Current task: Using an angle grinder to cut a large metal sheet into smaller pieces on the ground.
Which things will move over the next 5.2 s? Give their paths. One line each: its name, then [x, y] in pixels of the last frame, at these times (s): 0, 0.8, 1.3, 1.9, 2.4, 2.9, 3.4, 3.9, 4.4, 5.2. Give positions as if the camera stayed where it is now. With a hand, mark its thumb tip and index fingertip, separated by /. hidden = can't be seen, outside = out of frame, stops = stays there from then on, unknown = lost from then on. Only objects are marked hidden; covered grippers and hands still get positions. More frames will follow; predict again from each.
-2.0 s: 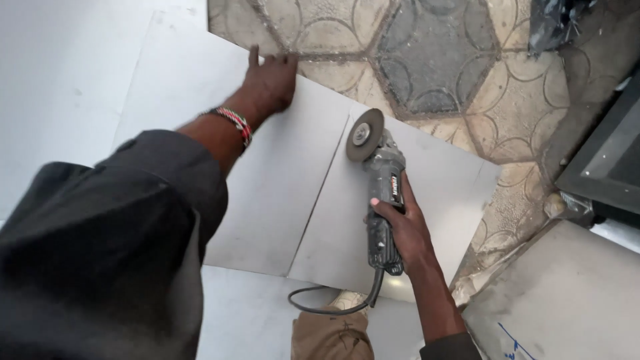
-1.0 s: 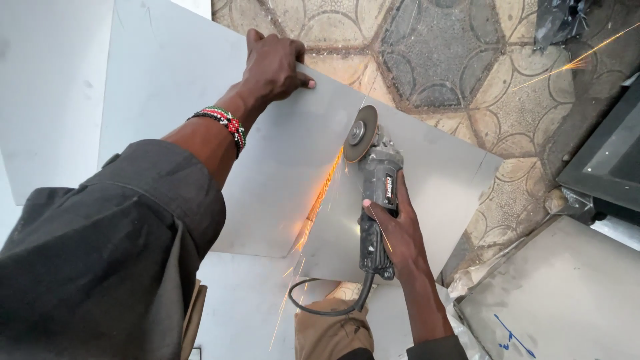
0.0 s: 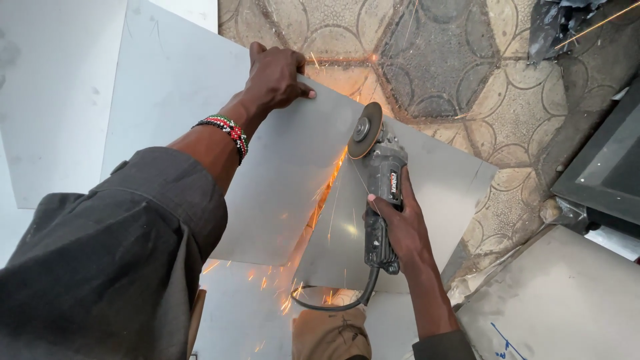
grey corded angle grinder: [382, 184] [456, 277] [483, 319] [434, 325] [442, 317] [424, 340] [388, 346] [382, 341] [379, 336] [372, 327]
large grey metal sheet: [235, 155] [155, 215] stops
square grey metal sheet piece: [400, 202] [420, 225] [434, 232] [365, 202] [395, 189] [360, 203] [302, 222] [293, 220] [288, 217] [284, 199]
left hand: [320, 96]/[296, 80] [310, 215]/[295, 215] [308, 258]/[297, 249] [201, 144]/[206, 137] [308, 165]/[295, 157] [286, 218]/[276, 211] [275, 216]/[272, 210] [273, 215]/[264, 211] [270, 214]/[269, 208] [268, 212]/[262, 209]
right hand: [374, 195]/[407, 166] [452, 293]/[476, 265] [480, 334]/[500, 306] [442, 342]/[454, 305] [448, 338]/[464, 302] outside/[446, 316] outside/[409, 319] outside/[402, 314] [370, 356]/[400, 310] [363, 346]/[391, 302]

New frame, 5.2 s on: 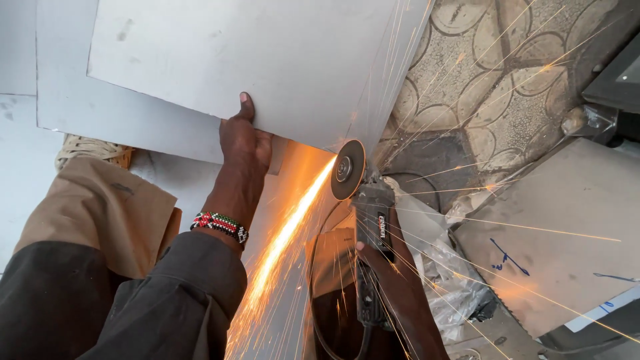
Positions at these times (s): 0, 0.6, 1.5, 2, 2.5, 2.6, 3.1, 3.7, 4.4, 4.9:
grey corded angle grinder: [370, 225] [375, 214] [365, 227] [372, 217] [379, 207] [380, 206] [381, 199] [372, 219] [376, 206] [377, 201]
square grey metal sheet piece: [258, 38] [258, 38] [263, 39] [263, 37] [264, 34] [264, 34] [262, 36] [265, 31] [265, 25] [269, 18]
left hand: [247, 94]/[239, 94] [243, 101]/[233, 96] [244, 102]/[237, 103] [246, 101]/[238, 104] [246, 102]/[240, 104] [246, 102]/[240, 103] [247, 104]/[236, 99] [246, 102]/[238, 104] [227, 96]/[244, 100] [225, 95]/[240, 98]
right hand: [360, 242]/[392, 202] [364, 228]/[399, 193] [354, 241]/[386, 203] [361, 230]/[395, 193] [367, 222]/[403, 187] [369, 222]/[403, 187] [371, 213]/[407, 179] [362, 235]/[396, 197] [367, 221]/[402, 185] [366, 217]/[397, 180]

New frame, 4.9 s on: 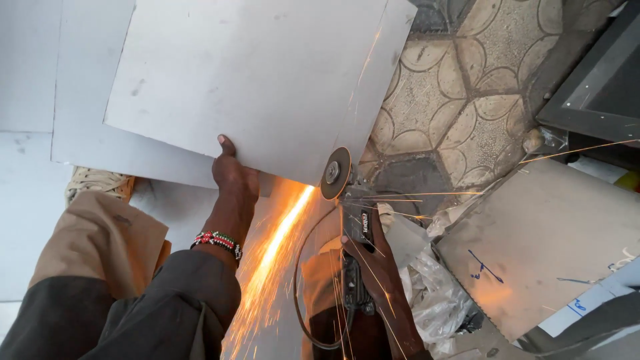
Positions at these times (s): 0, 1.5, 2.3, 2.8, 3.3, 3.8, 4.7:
grey corded angle grinder: [356, 222] [362, 198] [366, 199] [355, 216] [357, 211] [353, 212] [364, 189]
left hand: [222, 134]/[235, 134] [219, 132]/[220, 147] [220, 135]/[221, 148] [219, 136]/[231, 138] stops
right hand: [346, 236]/[373, 203] [347, 207]/[380, 179] [347, 205]/[380, 180] [345, 228]/[374, 198] [345, 224]/[375, 197] [344, 223]/[375, 195] [354, 200]/[387, 174]

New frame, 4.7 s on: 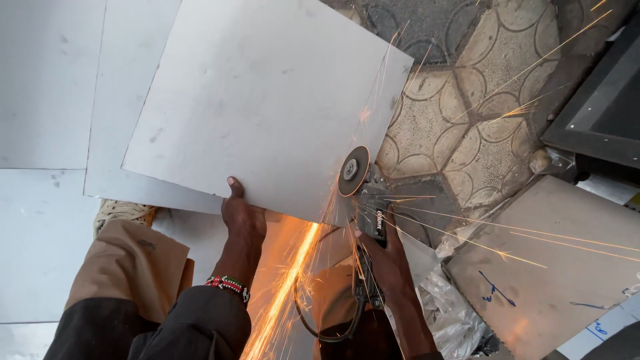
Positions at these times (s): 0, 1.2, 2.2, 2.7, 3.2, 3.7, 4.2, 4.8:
grey corded angle grinder: [370, 220] [376, 201] [367, 220] [374, 207] [381, 196] [384, 188] [386, 183] [390, 171]
right hand: [360, 232]/[392, 205] [357, 208]/[390, 186] [345, 229]/[381, 204] [351, 214]/[388, 190] [364, 205]/[397, 181] [366, 198]/[399, 175] [368, 188]/[399, 166] [369, 176]/[403, 156]

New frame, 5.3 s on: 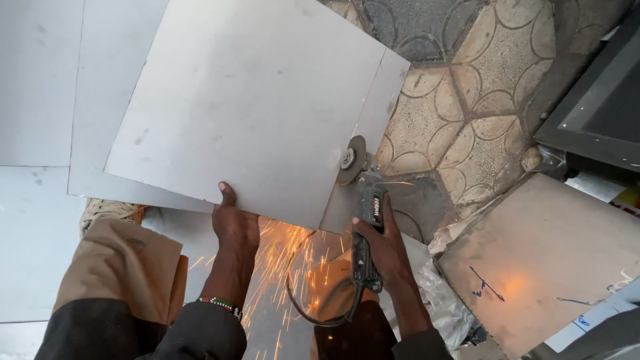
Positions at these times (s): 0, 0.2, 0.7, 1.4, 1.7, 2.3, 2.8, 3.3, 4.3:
grey corded angle grinder: [367, 207] [372, 201] [377, 191] [388, 177] [391, 171] [396, 158] [399, 149] [411, 163] [400, 189]
square grey metal sheet piece: [258, 114] [259, 114] [261, 113] [262, 113] [262, 113] [260, 113] [263, 112] [260, 115] [259, 132]
left hand: [223, 180]/[232, 184] [224, 182]/[232, 186] [225, 182]/[234, 185] [226, 181]/[235, 187] [224, 182]/[234, 183] [224, 182]/[235, 183] [226, 183]/[235, 186] [227, 188]/[239, 185] [225, 214]/[234, 201]
right hand: [345, 215]/[381, 192] [349, 211]/[386, 188] [357, 200]/[392, 176] [376, 183]/[394, 164] [369, 176]/[401, 155] [376, 168]/[407, 146] [384, 157]/[416, 139] [396, 169]/[429, 148] [392, 194]/[417, 166]

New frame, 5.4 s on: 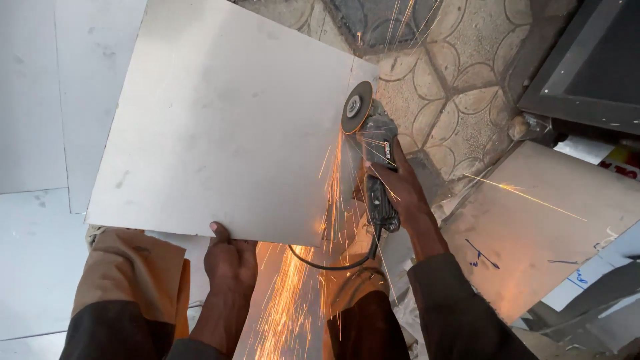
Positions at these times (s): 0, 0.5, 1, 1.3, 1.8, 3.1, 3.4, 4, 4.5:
grey corded angle grinder: [376, 152] [373, 156] [378, 141] [379, 135] [381, 124] [376, 146] [380, 134] [385, 117] [388, 108]
left hand: [213, 223]/[226, 212] [214, 218]/[227, 207] [214, 214]/[226, 203] [216, 214]/[228, 203] [220, 213]/[232, 203] [228, 212]/[238, 204] [229, 211]/[238, 203] [230, 211]/[239, 203] [235, 211]/[242, 203]
right hand: [362, 163]/[384, 141] [359, 168]/[386, 149] [369, 151]/[393, 137] [373, 144]/[396, 133] [375, 130]/[395, 125] [381, 135]/[392, 138] [387, 130]/[395, 135] [397, 116]/[399, 125] [402, 109]/[401, 120]

